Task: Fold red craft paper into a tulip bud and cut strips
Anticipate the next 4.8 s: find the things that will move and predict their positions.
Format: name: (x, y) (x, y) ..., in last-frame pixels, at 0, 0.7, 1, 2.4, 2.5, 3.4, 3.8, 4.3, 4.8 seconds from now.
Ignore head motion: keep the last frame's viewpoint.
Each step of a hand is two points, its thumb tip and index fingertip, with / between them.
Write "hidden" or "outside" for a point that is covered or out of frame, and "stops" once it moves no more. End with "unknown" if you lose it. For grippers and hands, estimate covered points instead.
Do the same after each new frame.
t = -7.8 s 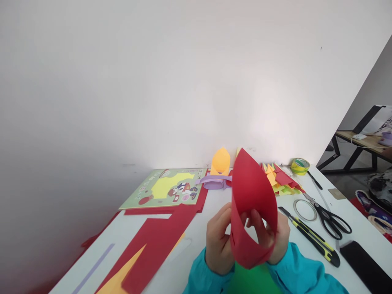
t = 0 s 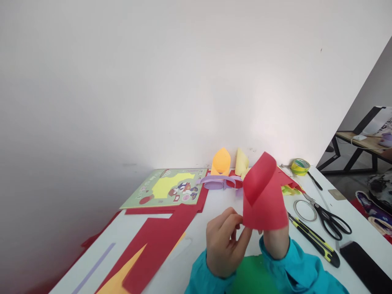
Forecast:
red paper tulip bud: (264, 196) (256, 188) (256, 188) (252, 187) (251, 187) (248, 192) (246, 191) (241, 188) (244, 191)
left hand: (247, 221)/(246, 232) (242, 216)/(244, 214) (243, 218)/(249, 217) (239, 215)/(245, 207) (236, 212)/(238, 204) (240, 210)/(238, 223) (238, 207)/(236, 220) (229, 209)/(225, 228) (230, 211)/(231, 223)
right hand: (261, 201)/(258, 202) (249, 202)/(247, 211) (248, 203)/(245, 206) (246, 193)/(240, 206) (247, 197)/(244, 212) (248, 210)/(241, 215) (247, 206)/(248, 212) (252, 202)/(261, 219) (255, 204)/(255, 214)

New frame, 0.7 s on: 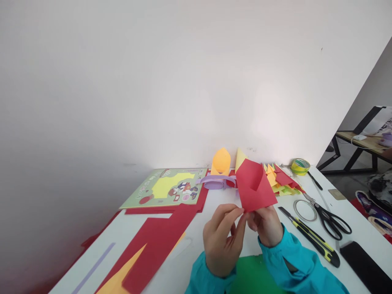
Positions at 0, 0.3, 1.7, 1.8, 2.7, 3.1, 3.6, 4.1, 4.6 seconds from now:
red paper tulip bud: (255, 187) (256, 188) (252, 187) (251, 187) (248, 191) (245, 190) (241, 188) (244, 190) (248, 198)
left hand: (242, 215)/(244, 213) (242, 217)/(249, 217) (239, 215)/(245, 206) (236, 211)/(238, 203) (240, 210)/(237, 222) (238, 207)/(236, 219) (228, 208)/(225, 228) (230, 211)/(231, 222) (237, 213)/(236, 225)
right hand: (249, 202)/(247, 210) (248, 202)/(245, 205) (245, 192)/(240, 206) (246, 196)/(243, 212) (247, 209)/(241, 214) (247, 206)/(247, 211) (252, 201)/(261, 219) (255, 204)/(255, 214) (252, 206)/(249, 214)

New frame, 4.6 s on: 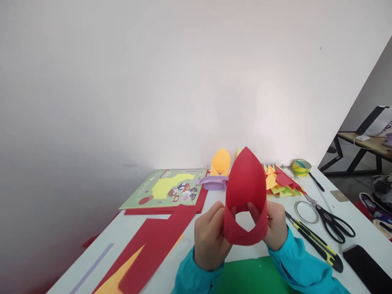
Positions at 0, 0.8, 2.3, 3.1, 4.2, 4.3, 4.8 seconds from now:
red paper tulip bud: (246, 198) (249, 205) (241, 197) (239, 213) (243, 217) (243, 217) (246, 225)
left hand: (235, 214)/(233, 226) (247, 221)/(250, 214) (227, 209)/(224, 227) (229, 211)/(224, 234) (231, 213)/(239, 210) (231, 214)/(240, 210) (239, 216)/(246, 212)
right hand: (250, 207)/(247, 215) (248, 209)/(250, 228) (255, 206)/(260, 223) (252, 208)/(259, 223) (255, 207)/(245, 204) (252, 209)/(243, 205) (252, 211)/(244, 210)

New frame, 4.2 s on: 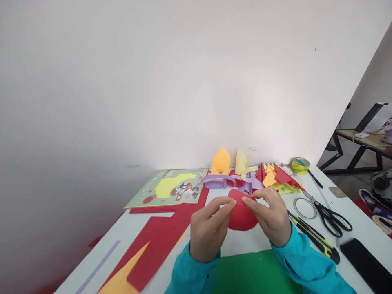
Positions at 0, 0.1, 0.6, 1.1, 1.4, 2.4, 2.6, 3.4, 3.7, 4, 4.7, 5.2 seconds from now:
red paper tulip bud: (241, 211) (241, 211) (244, 218) (242, 217) (244, 220) (241, 213) (242, 213) (245, 213) (231, 229) (236, 219) (240, 222) (240, 222)
thin white tape roll: (305, 208) (305, 208) (305, 208) (305, 208) (305, 208) (305, 208) (305, 208) (305, 208) (305, 208) (305, 208) (305, 208) (261, 242)
left hand: (230, 207)/(238, 204) (230, 208)/(238, 204) (238, 210)/(244, 206) (234, 208)/(240, 207) (237, 210)/(243, 209) (234, 210)/(241, 209) (234, 210)/(241, 210) (236, 215)/(241, 216) (224, 223)/(228, 220) (229, 225)/(231, 220) (236, 252)/(240, 243) (258, 261)/(262, 245)
right hand: (253, 202)/(243, 198) (250, 203)/(242, 200) (250, 205)/(243, 205) (251, 204)/(245, 202) (251, 204)/(245, 203) (251, 208)/(246, 207) (252, 206)/(247, 207) (260, 209)/(255, 210) (270, 236)/(272, 217) (303, 218)/(301, 214) (316, 218)/(311, 214) (278, 272)/(270, 272)

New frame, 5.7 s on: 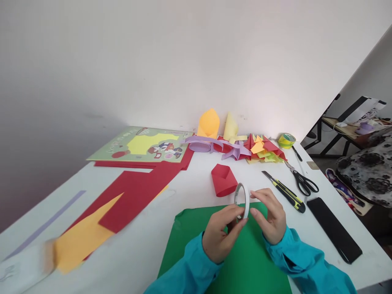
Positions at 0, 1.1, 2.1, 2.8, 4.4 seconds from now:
left hand: (247, 220)/(251, 218) (248, 220)/(253, 214) (241, 214)/(246, 218) (243, 215)/(248, 224) (236, 208)/(240, 214)
right hand: (253, 210)/(250, 193) (253, 216)/(245, 215) (249, 220)/(242, 216) (283, 185)/(281, 176) unknown

